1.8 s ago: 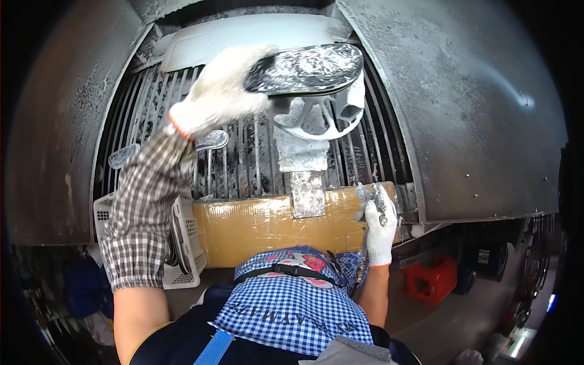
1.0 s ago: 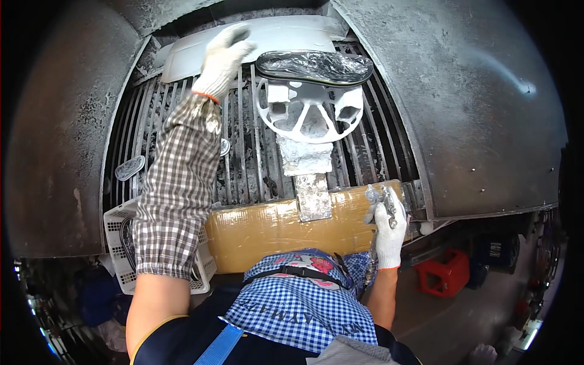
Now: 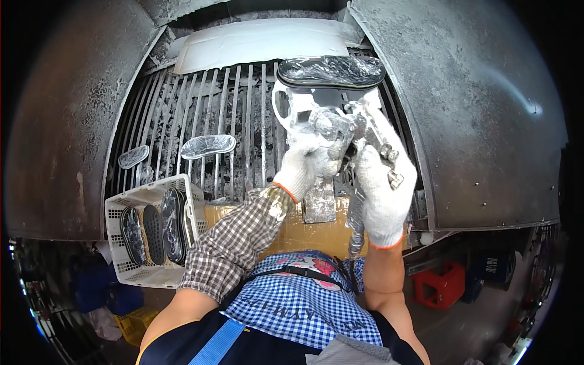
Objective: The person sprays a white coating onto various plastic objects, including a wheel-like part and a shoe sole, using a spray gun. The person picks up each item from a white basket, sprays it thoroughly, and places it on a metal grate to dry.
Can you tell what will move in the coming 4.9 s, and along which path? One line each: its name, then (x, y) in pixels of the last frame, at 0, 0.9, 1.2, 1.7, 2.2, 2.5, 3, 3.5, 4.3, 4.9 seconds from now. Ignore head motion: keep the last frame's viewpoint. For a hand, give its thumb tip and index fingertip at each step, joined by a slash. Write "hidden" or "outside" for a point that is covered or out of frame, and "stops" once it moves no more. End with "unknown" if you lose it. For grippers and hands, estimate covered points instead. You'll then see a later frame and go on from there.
paint spray gun: (360, 132) (389, 134) (383, 132) (407, 137) (424, 138) (437, 140) (426, 150) (445, 159) (421, 162) (406, 140)
white spoked turntable wheel: (325, 103) (327, 105) (329, 106) (334, 105) (337, 104) (341, 104) (342, 105) stops
left hand: (313, 141)/(324, 138) (317, 143)/(327, 140) (315, 143)/(326, 142) (311, 143)/(323, 142) (299, 141)/(310, 139) (293, 136)/(308, 130) (277, 128)/(291, 122) (264, 111)/(271, 110) (294, 137)/(305, 132) (272, 123)/(282, 120)
right hand: (357, 151)/(365, 109) (381, 142)/(389, 118) (383, 145)/(388, 119) (408, 139)/(411, 117) (427, 141)/(429, 121) (438, 144)/(442, 127) (431, 157)/(432, 135) (449, 165)/(449, 144) (433, 168)/(433, 144) (409, 146)/(408, 125)

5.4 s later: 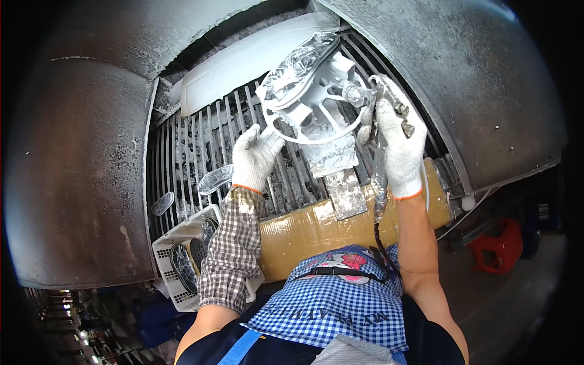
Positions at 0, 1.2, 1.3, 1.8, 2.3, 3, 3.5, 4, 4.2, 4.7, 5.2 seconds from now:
paint spray gun: (377, 99) (385, 89) (368, 90) (379, 92) (412, 94) (417, 104) (418, 120) (391, 129) (381, 115) (393, 98) (392, 147)
left hand: (252, 130)/(260, 128) (269, 138)/(279, 134) (268, 137)/(279, 132) (264, 136)/(276, 128) (254, 132)/(261, 130) (301, 142)/(314, 132) (281, 140)/(296, 128) (256, 136)/(262, 133) (262, 139)/(269, 137) (290, 146)/(300, 141) (283, 136)/(300, 130)
right hand: (378, 102)/(377, 81) (385, 96)/(388, 73) (366, 96)/(367, 73) (377, 99)/(377, 74) (416, 99)/(416, 76) (422, 115)/(422, 87) (423, 135)/(422, 102) (401, 138)/(398, 106) (386, 125)/(381, 98) (398, 103)/(394, 80) (381, 164)/(392, 127)

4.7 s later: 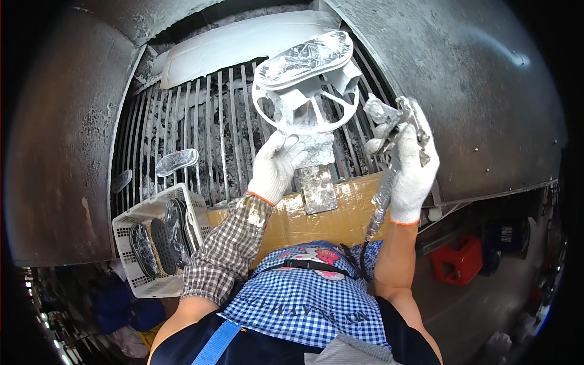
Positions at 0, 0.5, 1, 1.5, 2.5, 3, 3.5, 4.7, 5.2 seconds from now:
film-covered shoe sole: (304, 60) (302, 60) (299, 58) (287, 55) (225, 140) (221, 145) stops
film-covered shoe sole: (176, 232) (176, 232) (176, 232) (176, 232) (176, 232) (176, 232) (178, 233) (267, 175) (312, 170)
paint spray gun: (400, 119) (380, 157) (372, 172) (374, 184) (359, 185) (352, 182) (349, 179) (324, 193) (318, 204)
left hand: (278, 138)/(288, 134) (278, 127)/(294, 124) (310, 87)/(314, 86) (304, 58)/(300, 50) (238, 144)/(243, 147) (192, 223)/(167, 212) (193, 252)/(169, 248) (238, 197)/(247, 186) (279, 188)/(289, 179)
right hand: (405, 125)/(403, 102) (368, 171)/(383, 140) (364, 181)/(382, 155) (365, 193)/(377, 167) (352, 195)/(361, 168) (350, 192)/(354, 167) (345, 188)/(349, 163) (318, 208)/(328, 171) (312, 216)/(312, 175)

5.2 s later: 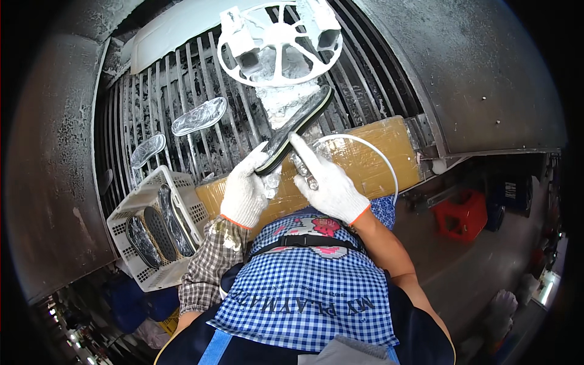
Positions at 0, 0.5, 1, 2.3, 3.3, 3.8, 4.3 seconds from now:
film-covered shoe sole: (294, 130) (298, 130) (288, 20) outside outside outside outside
paint spray gun: (306, 166) (340, 136) (365, 134) (368, 129) (314, 35) (343, 39) (350, 40)
left hand: (260, 154)/(271, 143) (254, 153)/(267, 133) (199, 47)/(205, 29) (208, 14)/(202, 11) (273, 93)/(279, 75) (272, 90)/(278, 76) (274, 90)/(283, 74)
right hand: (301, 180)/(295, 136) (332, 147)/(341, 102) (357, 143)/(375, 108) (361, 137)/(369, 112) (310, 49)/(311, 17) (340, 51)/(344, 23) (347, 55)/(350, 24)

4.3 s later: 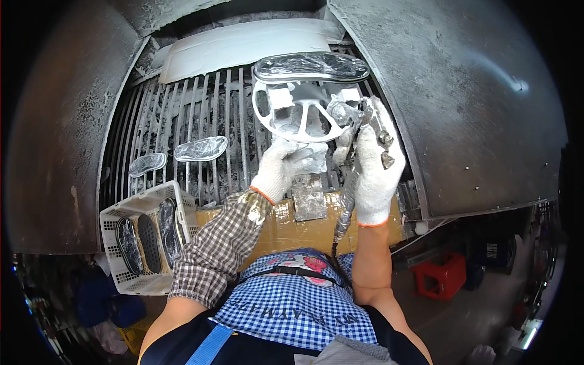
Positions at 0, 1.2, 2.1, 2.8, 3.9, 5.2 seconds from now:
paint spray gun: (365, 119) (403, 128) (413, 152) (405, 147) (395, 125) (386, 126)
white spoked turntable wheel: (307, 99) (318, 100) (315, 103) (318, 105) (320, 107) (309, 98)
left hand: (295, 142)/(303, 130) (277, 142)/(285, 132) (262, 135)/(272, 129) (267, 140)/(279, 132) (233, 113)/(239, 118) (295, 151)/(302, 138)
right hand: (361, 131)/(367, 105) (404, 135)/(407, 113) (421, 160)/(424, 134) (411, 159)/(408, 132) (401, 131)/(399, 109) (392, 136)/(395, 110)

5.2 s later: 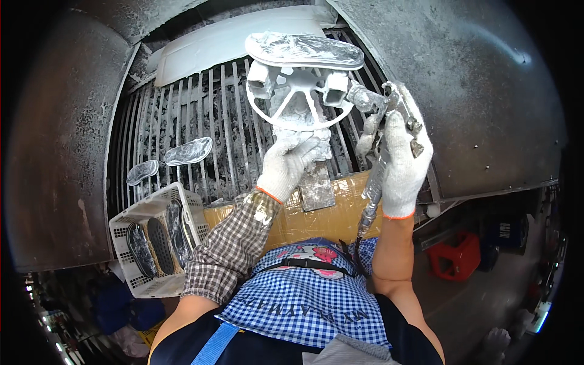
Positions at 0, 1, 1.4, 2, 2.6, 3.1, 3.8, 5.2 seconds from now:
film-covered shoe sole: (305, 51) (310, 53) (309, 55) (305, 56) (304, 57) (304, 55) (302, 54) (182, 104)
paint spray gun: (385, 105) (423, 129) (417, 139) (398, 132) (385, 104) (390, 104) (388, 152) (363, 178)
left hand: (295, 140)/(302, 126) (262, 128)/(272, 121) (270, 136)/(276, 130) (272, 131)/(284, 118) (242, 120)/(251, 113) (261, 129)/(269, 123) (258, 127)/(269, 116) (180, 106)/(177, 101)
right hand: (392, 115)/(392, 88) (425, 141)/(430, 116) (424, 153)/(426, 123) (412, 140)/(405, 111) (391, 110)/(388, 88) (391, 115)/(394, 90) (389, 159)/(390, 136) (364, 182)/(370, 160)

